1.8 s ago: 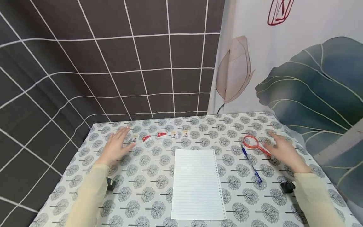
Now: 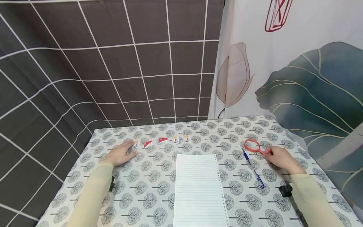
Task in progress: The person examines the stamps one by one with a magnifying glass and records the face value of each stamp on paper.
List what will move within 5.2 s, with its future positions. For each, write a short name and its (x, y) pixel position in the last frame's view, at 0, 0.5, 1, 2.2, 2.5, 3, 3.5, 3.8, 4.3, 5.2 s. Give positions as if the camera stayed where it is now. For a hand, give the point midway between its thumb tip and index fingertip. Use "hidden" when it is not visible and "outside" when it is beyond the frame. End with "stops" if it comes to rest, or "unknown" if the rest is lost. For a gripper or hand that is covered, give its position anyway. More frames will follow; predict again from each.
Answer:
red magnifying glass: (255, 148) (239, 131) (201, 115) (141, 136) (139, 141) (138, 147) (139, 148) (138, 148) (139, 148) (140, 141)
right hand: (268, 157) (250, 140) (211, 124) (151, 142) (148, 148) (148, 154) (147, 155) (147, 155) (147, 155) (150, 148)

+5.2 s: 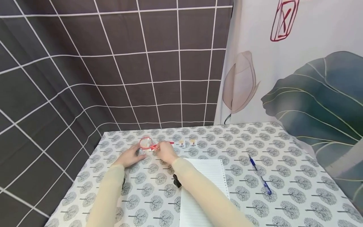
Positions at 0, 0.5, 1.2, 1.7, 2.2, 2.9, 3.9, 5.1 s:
red magnifying glass: (148, 144) (161, 134) (191, 123) (220, 116) (245, 120) (257, 135) (262, 146) (262, 146)
right hand: (157, 151) (171, 140) (202, 131) (231, 125) (255, 128) (269, 145) (273, 157) (263, 154)

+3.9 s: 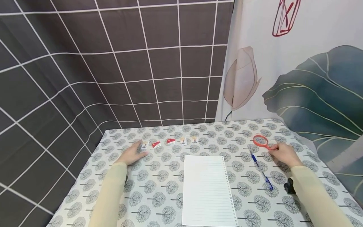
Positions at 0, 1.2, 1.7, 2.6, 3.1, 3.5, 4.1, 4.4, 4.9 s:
blue ballpoint pen: (261, 171) (261, 171) (264, 174) (245, 166) (242, 156) (235, 140) (218, 128) (215, 131) (213, 145)
sheet of white lined paper: (208, 189) (208, 189) (207, 189) (212, 185) stops
left hand: (146, 146) (178, 166) (193, 187) (198, 185) unknown
right hand: (274, 154) (264, 150) (258, 160) (254, 160) (255, 159) (246, 147) (221, 141) (213, 144) (204, 151)

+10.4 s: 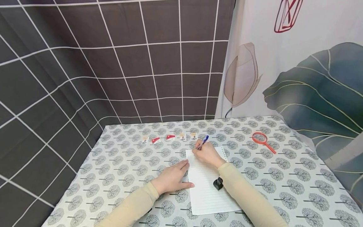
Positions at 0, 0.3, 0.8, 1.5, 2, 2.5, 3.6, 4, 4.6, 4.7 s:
blue ballpoint pen: (202, 144) (202, 142) (203, 142) (205, 143) (213, 140) (222, 139) (239, 147) (243, 151) (242, 162) (241, 164)
right hand: (197, 152) (198, 151) (198, 150) (200, 148) (207, 144) (216, 142) (234, 142) (240, 147) (238, 153) (238, 154)

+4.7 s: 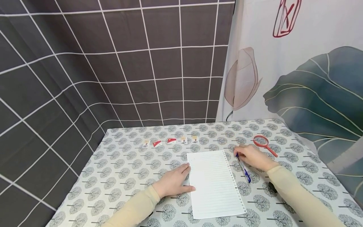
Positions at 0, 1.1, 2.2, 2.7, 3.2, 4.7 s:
red magnifying glass: (264, 144) (264, 144) (264, 144) (264, 144) (264, 144) (258, 138)
left hand: (195, 178) (195, 179) (195, 179) (195, 179) (195, 179) (187, 166)
right hand: (239, 157) (238, 158) (264, 142) (274, 146) (273, 153) (268, 147)

